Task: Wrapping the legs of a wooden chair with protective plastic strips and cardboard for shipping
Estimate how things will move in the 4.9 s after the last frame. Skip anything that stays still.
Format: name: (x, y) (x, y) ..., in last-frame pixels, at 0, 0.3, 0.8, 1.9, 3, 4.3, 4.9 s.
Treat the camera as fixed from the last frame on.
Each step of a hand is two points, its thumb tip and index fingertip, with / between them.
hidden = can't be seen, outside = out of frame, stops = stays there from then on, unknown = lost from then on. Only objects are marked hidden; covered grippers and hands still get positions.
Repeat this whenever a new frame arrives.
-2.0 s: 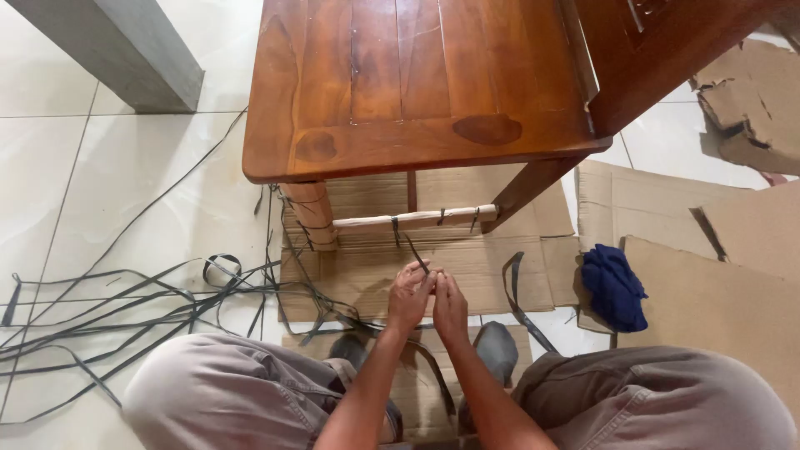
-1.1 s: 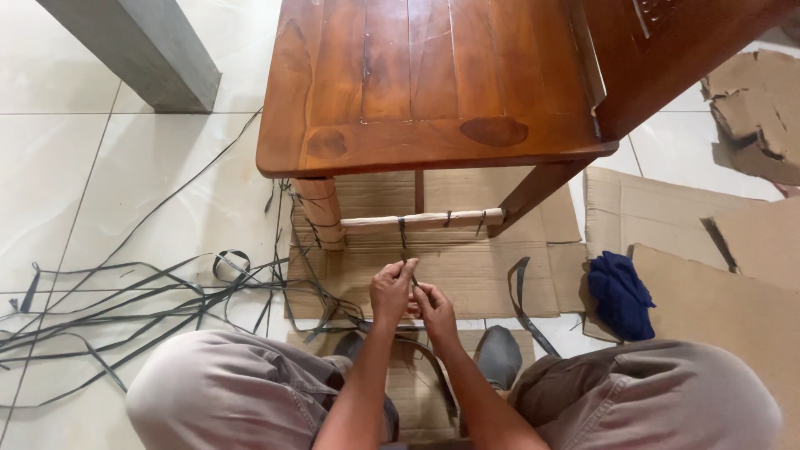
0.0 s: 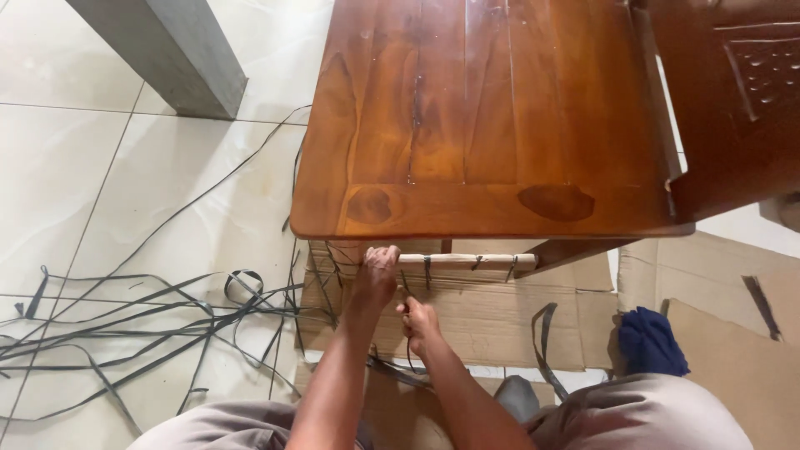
short black plastic strip: (406, 290) (400, 296) (399, 304) (385, 266) (390, 254) stops
left hand: (385, 269)/(398, 260) (391, 266)/(395, 266) (400, 267)/(397, 273) (383, 273)/(386, 257) (391, 275)/(396, 271) (395, 279)/(396, 281) (397, 278)/(400, 278)
right hand: (405, 300)/(398, 309) (392, 283)/(394, 286) (390, 286)/(397, 288) (389, 279)/(385, 276) (397, 247)/(407, 246) (445, 239)/(439, 241) (395, 241)/(397, 247)

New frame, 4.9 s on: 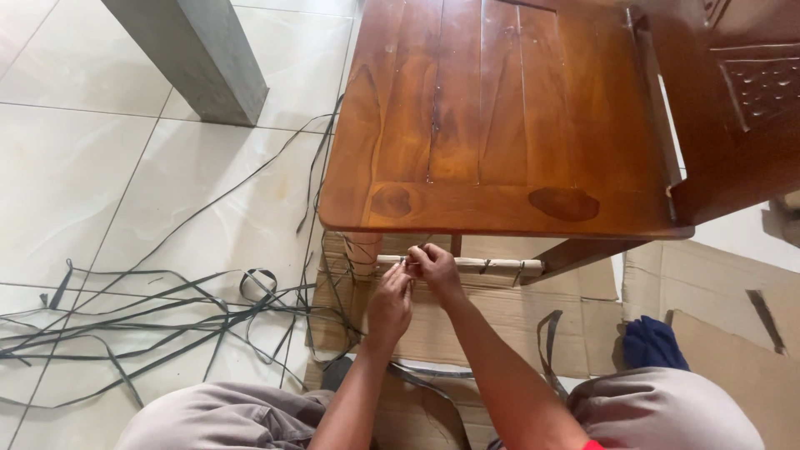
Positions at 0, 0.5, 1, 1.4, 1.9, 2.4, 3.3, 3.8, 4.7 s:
left hand: (411, 284)/(414, 285) (398, 271)/(404, 282) (397, 271)/(403, 270) (410, 279)/(415, 279) (395, 286)/(401, 262) (405, 288)/(408, 280) (390, 282)/(389, 277) (394, 280)/(394, 279) (398, 270)/(400, 276)
right hand: (409, 249)/(410, 255) (405, 292)/(404, 295) (403, 298)/(401, 294) (402, 290)/(398, 286) (402, 287)/(403, 286) (407, 281)/(404, 283) (408, 267)/(407, 263) (399, 271)/(397, 263) (402, 276)/(396, 283)

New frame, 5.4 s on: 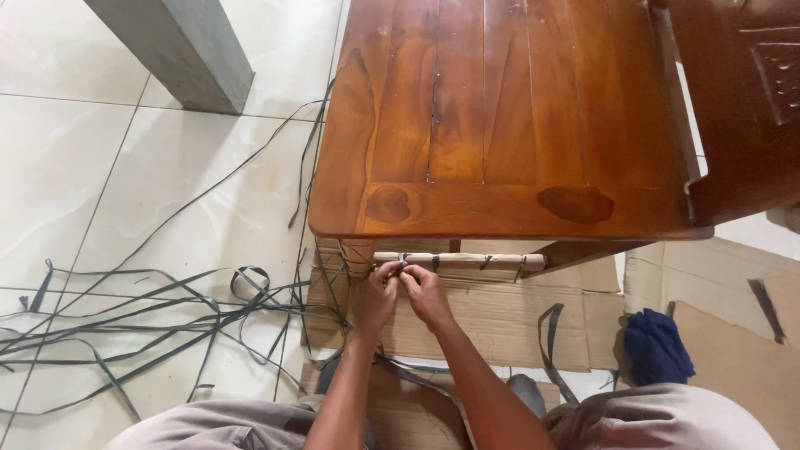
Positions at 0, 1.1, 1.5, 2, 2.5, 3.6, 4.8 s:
left hand: (395, 284)/(404, 267) (390, 244)/(395, 244) (401, 238)/(402, 239) (407, 262)/(401, 259) (402, 262)/(398, 252) (401, 264)/(405, 262) (401, 269)/(404, 267)
right hand: (403, 278)/(397, 276) (401, 289)/(400, 288) (404, 288)/(403, 293) (410, 290)/(403, 286) (410, 294)/(404, 289) (420, 304)/(408, 270) (405, 269)/(412, 262)

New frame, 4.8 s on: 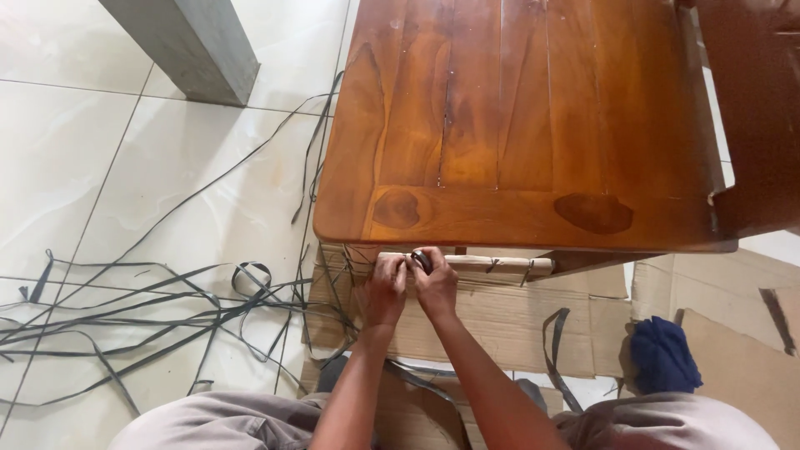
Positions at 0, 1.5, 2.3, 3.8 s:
left hand: (404, 261)/(406, 260) (405, 259)/(407, 254) (405, 259)/(407, 259) (401, 247)/(397, 233)
right hand: (407, 262)/(415, 255) (407, 267)/(406, 262) (411, 265)/(407, 263) (417, 291)/(410, 284)

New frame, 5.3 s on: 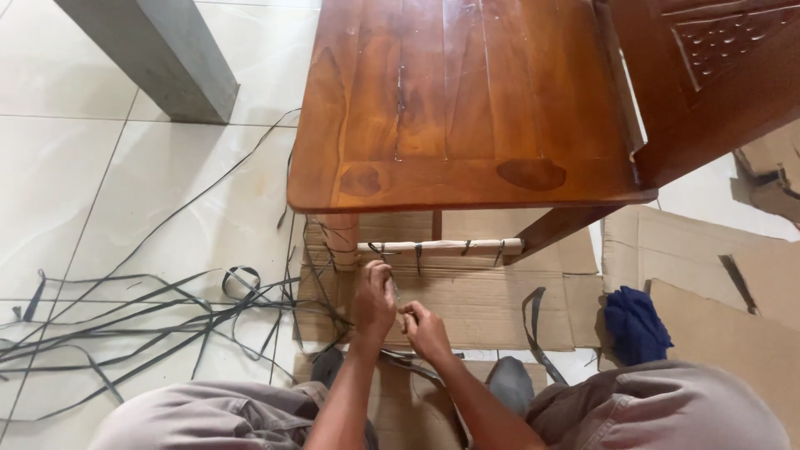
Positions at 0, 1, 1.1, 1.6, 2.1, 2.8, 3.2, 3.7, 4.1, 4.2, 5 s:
short black plastic strip: (382, 256) (473, 194) (473, 194) (473, 194) (473, 194) (473, 194) (473, 194) (473, 194) (473, 194) (473, 194) hidden
polished wooden chair: (472, 119) (472, 119) (472, 119) (472, 119) (521, 95) (510, 45) (518, 44) (529, 43) (731, 184) stops
left hand: (388, 281)/(389, 269) (358, 350)/(348, 345) (366, 349)/(352, 346) (415, 258)/(409, 248) (506, 187)/(481, 147) (426, 117)/(409, 65) (426, 144)/(406, 78) (428, 147)/(399, 90) (514, 270)/(515, 242) (527, 285)/(530, 264) (654, 409)/(654, 405)
right hand: (406, 316)/(401, 313) (398, 372)/(391, 363) (405, 365)/(398, 359) (526, 239)/(529, 230) (642, 180)/(658, 164) (554, 166)/(580, 141) (553, 165)/(578, 146) (548, 175)/(575, 146) (527, 260)/(533, 235) (533, 276)/(536, 254) outside

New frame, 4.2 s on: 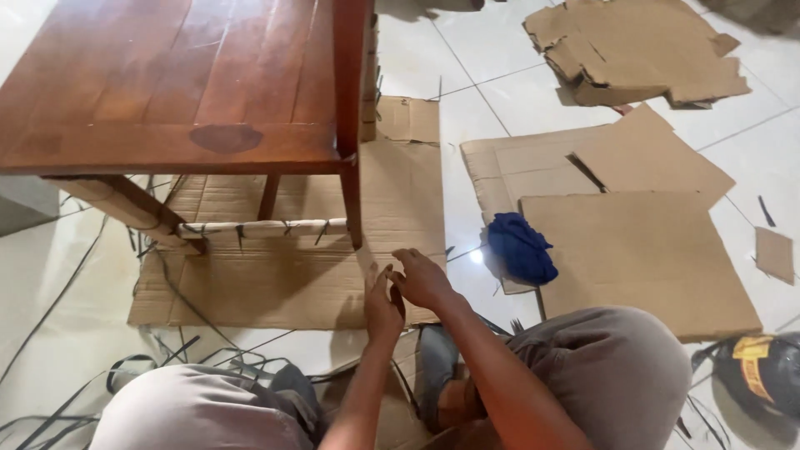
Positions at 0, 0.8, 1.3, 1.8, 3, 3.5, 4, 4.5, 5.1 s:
smooth brown cardboard sheet: (631, 262) (631, 262) (631, 262) (770, 325) outside outside outside outside (787, 314)
long pale creased cardboard sheet: (522, 177) (522, 177) (522, 177) (522, 177) (522, 177) (571, 240) (546, 229) (543, 251) (547, 246)
dark blue cloth: (520, 249) (520, 249) (520, 249) (520, 249) (520, 249) (520, 249) (560, 306) (589, 359) (602, 344)
left hand: (394, 286)/(392, 265) (529, 360)/(531, 357) (543, 382)/(542, 375) (569, 371)/(564, 382) (581, 376)/(578, 358) (519, 314)/(514, 317) (531, 338)/(532, 343) (566, 408)/(558, 410) (596, 419)/(593, 421)
right hand: (395, 276)/(395, 255) (629, 324)/(627, 309) (696, 432)/(698, 415) (692, 442)/(696, 423) (778, 406)/(773, 429) (767, 409)/(767, 431) (678, 402)/(667, 382) (654, 372)/(654, 351) (625, 381)/(636, 360)

